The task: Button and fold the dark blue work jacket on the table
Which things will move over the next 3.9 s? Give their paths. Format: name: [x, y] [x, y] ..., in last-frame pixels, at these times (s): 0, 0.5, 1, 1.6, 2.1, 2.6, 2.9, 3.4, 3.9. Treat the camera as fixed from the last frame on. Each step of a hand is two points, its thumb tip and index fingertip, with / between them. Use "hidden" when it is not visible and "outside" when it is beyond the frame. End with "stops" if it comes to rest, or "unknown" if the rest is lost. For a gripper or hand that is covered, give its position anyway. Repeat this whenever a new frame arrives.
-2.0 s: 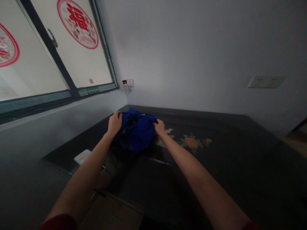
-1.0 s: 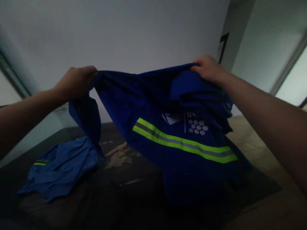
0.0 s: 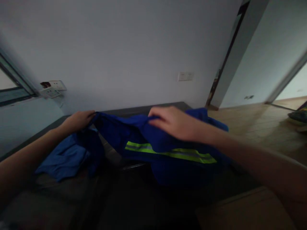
dark blue work jacket with reflective stripes: [163, 146] [158, 170] [160, 171] [159, 182] [159, 181] [152, 166] [149, 165] [150, 174] [150, 172]
left hand: [95, 116]/[95, 115] [106, 137]/[109, 132] [139, 146]/[145, 140] [119, 159]/[126, 159] [140, 150]/[139, 146] [112, 120]/[111, 120] [99, 154]/[105, 151] [126, 174]/[129, 156] [131, 166]/[131, 164]
right hand: [150, 124]/[148, 124] [156, 164]/[149, 158] [192, 160]/[184, 161] [179, 180]/[174, 179] [169, 149]/[167, 143] [196, 117]/[193, 115] [213, 125]/[210, 126] [188, 138]/[185, 134] [185, 144]/[181, 132]

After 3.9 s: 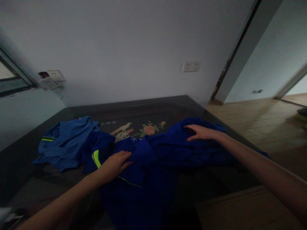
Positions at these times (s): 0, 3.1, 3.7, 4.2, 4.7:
dark blue work jacket with reflective stripes: [151, 166] hidden [158, 77] [145, 63] [154, 101]

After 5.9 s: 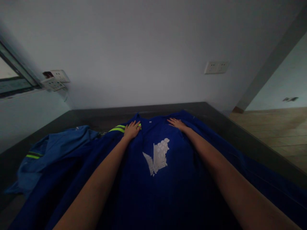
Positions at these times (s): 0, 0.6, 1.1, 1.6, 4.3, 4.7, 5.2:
dark blue work jacket with reflective stripes: [157, 176] [161, 188] [158, 228] [159, 224] [159, 200] [161, 186] [158, 175]
left hand: [141, 126]/[140, 122] [139, 124]/[141, 121] outside outside [154, 195]/[162, 192] [221, 130]/[220, 127] [204, 131]/[197, 127]
right hand: [169, 125]/[167, 120] [173, 137]/[169, 132] [191, 190]/[184, 174] [193, 168]/[187, 158] outside outside outside/[262, 224]

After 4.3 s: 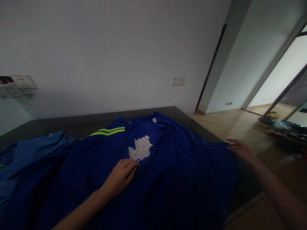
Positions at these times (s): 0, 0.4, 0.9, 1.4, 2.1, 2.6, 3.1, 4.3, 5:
dark blue work jacket with reflective stripes: [139, 176] [140, 163] [138, 160] [141, 177] [132, 193] [132, 185] [131, 186] [131, 191] [131, 179]
left hand: [135, 168]/[140, 166] [179, 121]/[179, 120] [172, 126]/[168, 124] [161, 114]/[160, 113] [137, 147]/[138, 144] [138, 148]/[138, 144] [138, 146]/[137, 148] [128, 168]/[129, 161] [129, 143]/[130, 141]
right hand: [228, 143]/[226, 141] [221, 159]/[214, 152] [204, 181]/[198, 167] [203, 193]/[193, 184] outside outside outside [143, 146]/[137, 143] [134, 142]/[133, 137]

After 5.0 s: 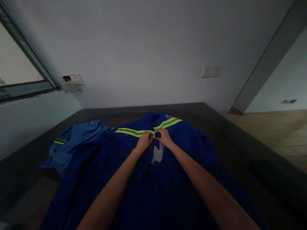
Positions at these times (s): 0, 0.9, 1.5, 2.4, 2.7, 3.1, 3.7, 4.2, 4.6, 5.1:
left hand: [151, 137]/[152, 135] [153, 134]/[153, 136] [158, 141]/[158, 141] stops
right hand: [156, 137]/[155, 131] [161, 127]/[160, 128] [163, 137]/[160, 136] [163, 139]/[160, 138] [162, 139]/[161, 138] [163, 140]/[160, 136] [163, 139]/[159, 137] [163, 140]/[159, 138] [161, 141]/[158, 137] [162, 138]/[159, 138]

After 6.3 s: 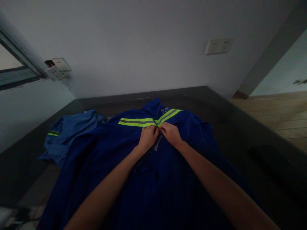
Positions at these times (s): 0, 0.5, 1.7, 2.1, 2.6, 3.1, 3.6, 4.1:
left hand: [158, 129]/[158, 132] [156, 128]/[157, 133] [156, 128]/[155, 133] [156, 128]/[156, 130] [156, 128]/[156, 129] [154, 126]/[156, 125] [150, 129]/[152, 123] [148, 127]/[149, 121]
right hand: [160, 129]/[160, 131] [159, 128]/[160, 131] [159, 124]/[161, 127] [158, 125]/[161, 127] [158, 126]/[160, 128] [161, 123]/[159, 125] [166, 127]/[164, 121] [167, 126]/[166, 119]

